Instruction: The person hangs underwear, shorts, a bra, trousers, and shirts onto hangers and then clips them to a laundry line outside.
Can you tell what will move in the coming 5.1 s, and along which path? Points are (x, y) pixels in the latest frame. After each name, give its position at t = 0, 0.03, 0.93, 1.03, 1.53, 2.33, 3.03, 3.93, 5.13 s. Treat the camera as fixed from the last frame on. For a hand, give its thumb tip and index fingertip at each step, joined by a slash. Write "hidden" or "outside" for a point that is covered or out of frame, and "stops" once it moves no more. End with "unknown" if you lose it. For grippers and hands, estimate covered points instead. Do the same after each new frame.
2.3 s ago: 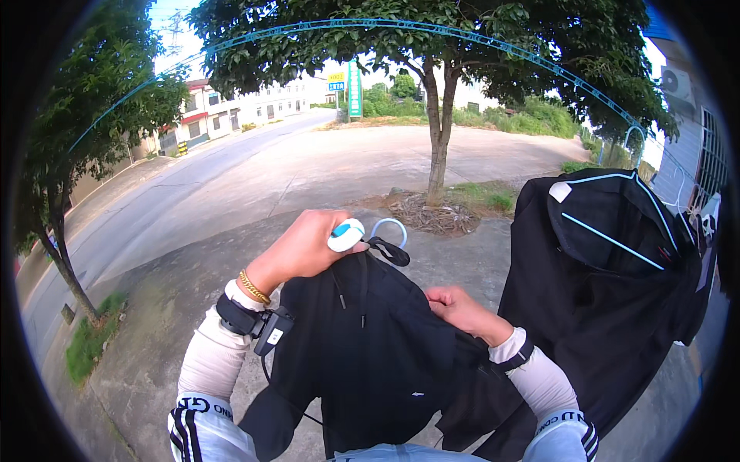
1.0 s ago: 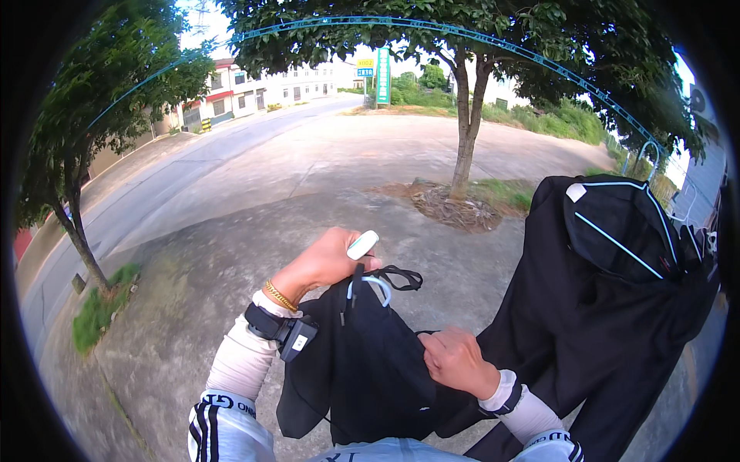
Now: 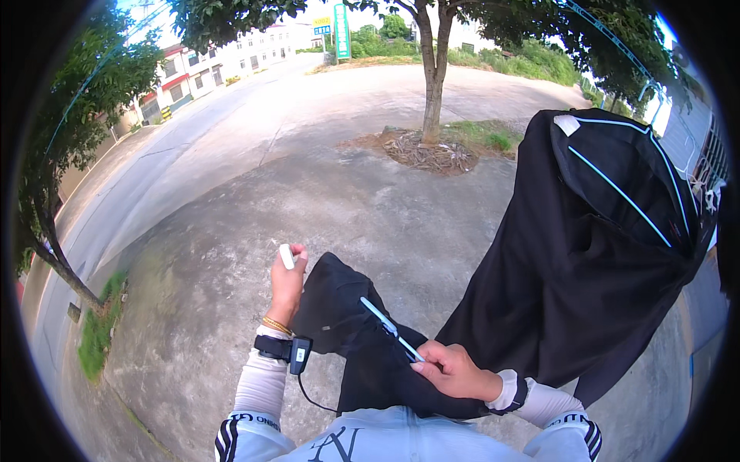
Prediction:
black drawstring trousers on light blue hanger: (368, 344) (366, 348) (370, 336) (375, 333) (366, 318) (388, 320) (376, 285) (398, 185) (332, 217)
white and teal clothes clip: (286, 256) (283, 255) (248, 299) (248, 298) (238, 240) (336, 302) (306, 231) outside outside
left hand: (309, 259)/(308, 253) (307, 257)/(305, 251) (269, 291)/(263, 280) (273, 291)/(266, 273) (266, 239)/(260, 239) (357, 297)/(347, 273) (323, 219)/(315, 205) outside/(319, 3) (333, 5)/(315, 18)
right hand: (414, 371)/(416, 365) (417, 374)/(421, 368) (442, 299)/(433, 306) (444, 300)/(433, 305) (447, 291)/(440, 292) (420, 268)/(411, 268) (447, 233)/(433, 234) (403, 64)/(394, 69) (379, 97)/(371, 99)

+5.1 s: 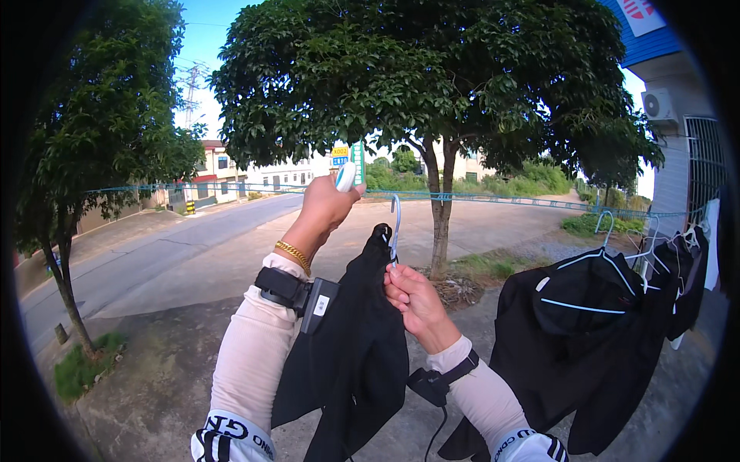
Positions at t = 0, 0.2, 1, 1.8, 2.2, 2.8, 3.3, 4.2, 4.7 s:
black drawstring trousers on light blue hanger: (356, 352) (365, 354) (395, 350) (399, 403) (354, 404) (396, 361) (405, 362) (428, 365) (406, 364)
white and teal clothes clip: (345, 177) (348, 194) (316, 416) (316, 248) (435, 325) (515, 327) (539, 368) (454, 198) (456, 212)
left hand: (364, 188)/(350, 196) (363, 202)/(352, 204) (355, 402)/(355, 389) (351, 253)/(356, 251) (458, 336)/(463, 291) (416, 209)/(380, 191) (417, 188)/(387, 199) (429, 205)/(396, 197) (421, 218)/(399, 203)
right hand: (394, 268)/(388, 269) (397, 274)/(390, 277) (505, 353)/(497, 328) (504, 334)/(511, 306) (401, 388)/(419, 324) (493, 349)/(493, 320) (518, 376)/(521, 365) (429, 217)/(434, 225) (429, 223)/(426, 226)

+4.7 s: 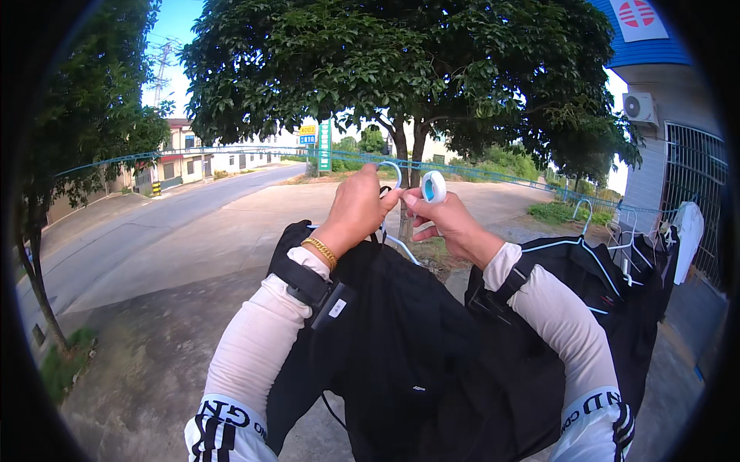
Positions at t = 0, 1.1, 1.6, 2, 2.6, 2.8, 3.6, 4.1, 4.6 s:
black drawstring trousers on light blue hanger: (382, 346) (376, 379) (367, 385) (352, 352) (368, 373) (352, 373) (358, 378) (310, 367) (310, 367)
white and teal clothes clip: (432, 187) (412, 192) (424, 182) (434, 227) (420, 252) (407, 266) (488, 254) (666, 259) (656, 291)
black trousers with white tag on blue hanger: (567, 318) (567, 318) (567, 318) (567, 318) (567, 318) (567, 318) (567, 318) (569, 390) (567, 397)
left hand: (395, 193)/(372, 176) (386, 214)/(379, 188) (405, 204)/(386, 170) (394, 195)/(360, 153) (408, 201)/(384, 210) (404, 208)/(382, 212) (384, 246)/(347, 197) (599, 453)/(617, 407) (600, 221)/(570, 200)
right hand: (405, 198)/(400, 201) (386, 192)/(374, 202) (404, 175)/(380, 182) (406, 247)/(404, 244) (403, 278)/(404, 267) (401, 287)/(399, 272) (471, 261)/(475, 248) (658, 275)/(659, 263) (638, 307)/(632, 302)

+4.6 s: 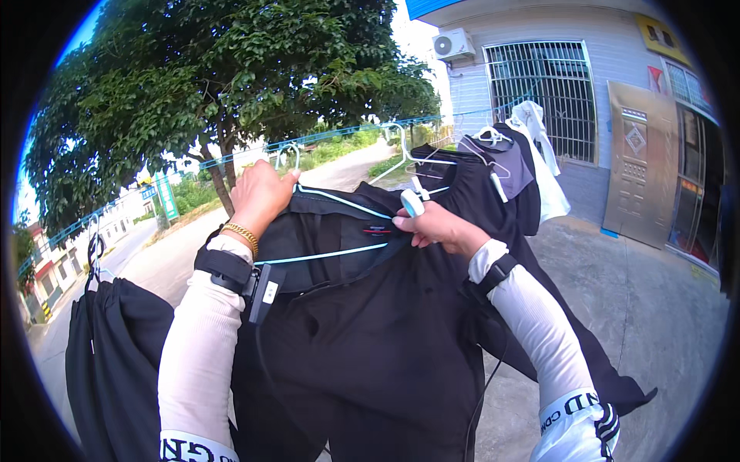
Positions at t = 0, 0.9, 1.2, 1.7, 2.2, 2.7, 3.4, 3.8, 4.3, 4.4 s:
white and teal clothes clip: (412, 203) (375, 266) (438, 198) (411, 185) (412, 189) (408, 199) (412, 194) (420, 194) (463, 212) (483, 224)
black trousers with white tag on blue hanger: (353, 341) (310, 294) (311, 303) (373, 294) stops
black wide trousers on white hanger: (497, 289) (497, 289) (427, 270) (441, 258) (428, 260) (427, 269) (401, 277) (400, 288) stops
left hand: (289, 180)/(259, 179) (292, 194)/(279, 195) (282, 203)/(262, 193) (366, 157)/(350, 162) (371, 158)/(351, 159) (366, 159)/(351, 171) (364, 158)/(354, 169) (368, 178)/(345, 170) (422, 217)/(408, 202) (435, 247)/(420, 234)
right hand: (385, 231)/(389, 226) (372, 280)/(371, 270) (439, 203)/(435, 186) (423, 188)/(414, 173) (412, 197)/(411, 192) (418, 195)/(412, 191) (412, 195)/(405, 189) (418, 194)/(412, 182) (457, 216)/(452, 201) (471, 227)/(467, 213)

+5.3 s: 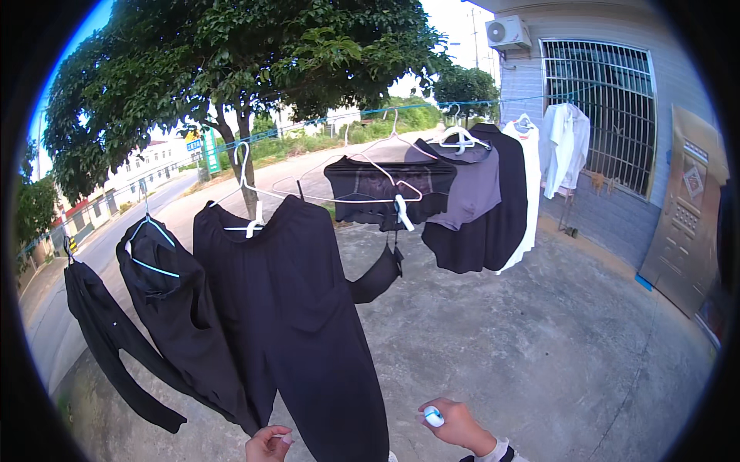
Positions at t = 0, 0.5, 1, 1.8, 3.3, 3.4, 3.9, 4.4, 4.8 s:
white and teal clothes clip: (434, 416) (505, 422) (572, 377) hidden (450, 153) (440, 157) (427, 167) (416, 177) (484, 175)
black bra on pink hanger: (376, 275) (376, 275) (379, 294) (340, 291) (315, 283) stops
black lace underwear on pink hanger: (387, 191) (387, 191) (387, 191) (387, 191) (424, 193) (421, 195) (411, 197) (408, 209) (409, 188)
left hand: (291, 440)/(290, 431) (390, 397)/(387, 388) (378, 141)/(355, 139) (315, 129)/(296, 146) (385, 132)/(369, 140) (383, 130)/(359, 133) (382, 121)/(375, 133) (380, 123)/(375, 134) (390, 120)/(371, 110)
right hand: (419, 420)/(422, 411) (496, 428)/(500, 421) (563, 381)/(566, 378) (523, 346)/(525, 343) (449, 162)/(446, 155) (440, 168)/(437, 164) (438, 172)/(433, 171) (431, 183)/(426, 180) (477, 173)/(476, 165)

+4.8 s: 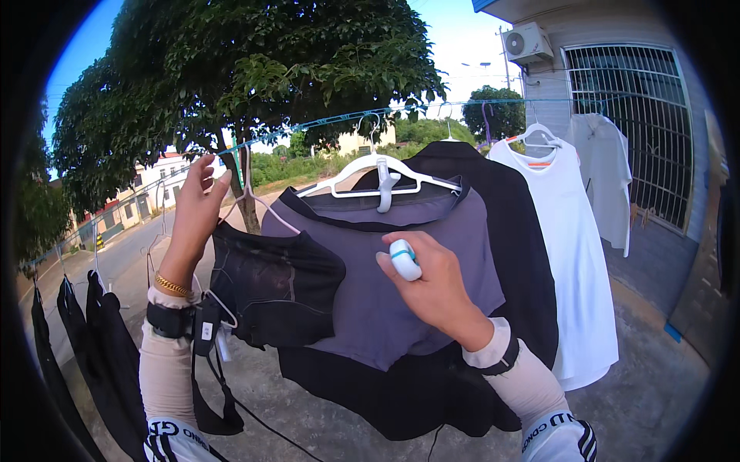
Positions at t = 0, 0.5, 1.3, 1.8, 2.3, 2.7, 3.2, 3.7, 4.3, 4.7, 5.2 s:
white and teal clothes clip: (405, 260) (503, 324) (553, 415) (579, 402) (607, 322) (581, 289) (528, 155) (568, 138) (561, 154) (575, 201) (545, 217)
black shirt on white hanger: (491, 289) (491, 289) (491, 289) (491, 289) (491, 289) (492, 271) (508, 255) (509, 273) (527, 256) (527, 256) (424, 306)
blue underwear on purple hanger: hidden hidden hidden hidden hidden hidden (514, 211) (514, 211) (552, 204) (557, 204) (502, 217)
white sleeveless top on white hanger: (567, 260) (567, 260) (567, 260) (567, 260) (567, 260) (567, 260) (547, 216) (583, 208) (564, 208) (571, 211) (571, 211)
left hand: (230, 175)/(217, 160) (394, 371)/(392, 343) outside/(389, 458) outside (515, 347)/(512, 343) (505, 178)/(493, 168) (504, 204)/(490, 205) (472, 194)/(462, 172) (539, 186)/(509, 172) (552, 167)/(529, 174) (365, 136)/(361, 146)
right hand: (384, 258)/(391, 238) (484, 329)/(487, 321) (535, 426)/(533, 424) (563, 415)/(562, 409) (596, 334)/(592, 330) (574, 295)/(570, 290) (523, 159)/(521, 146) (559, 151)/(550, 150) (560, 164)/(553, 156) (564, 197)/(560, 181) (550, 221)/(538, 213)

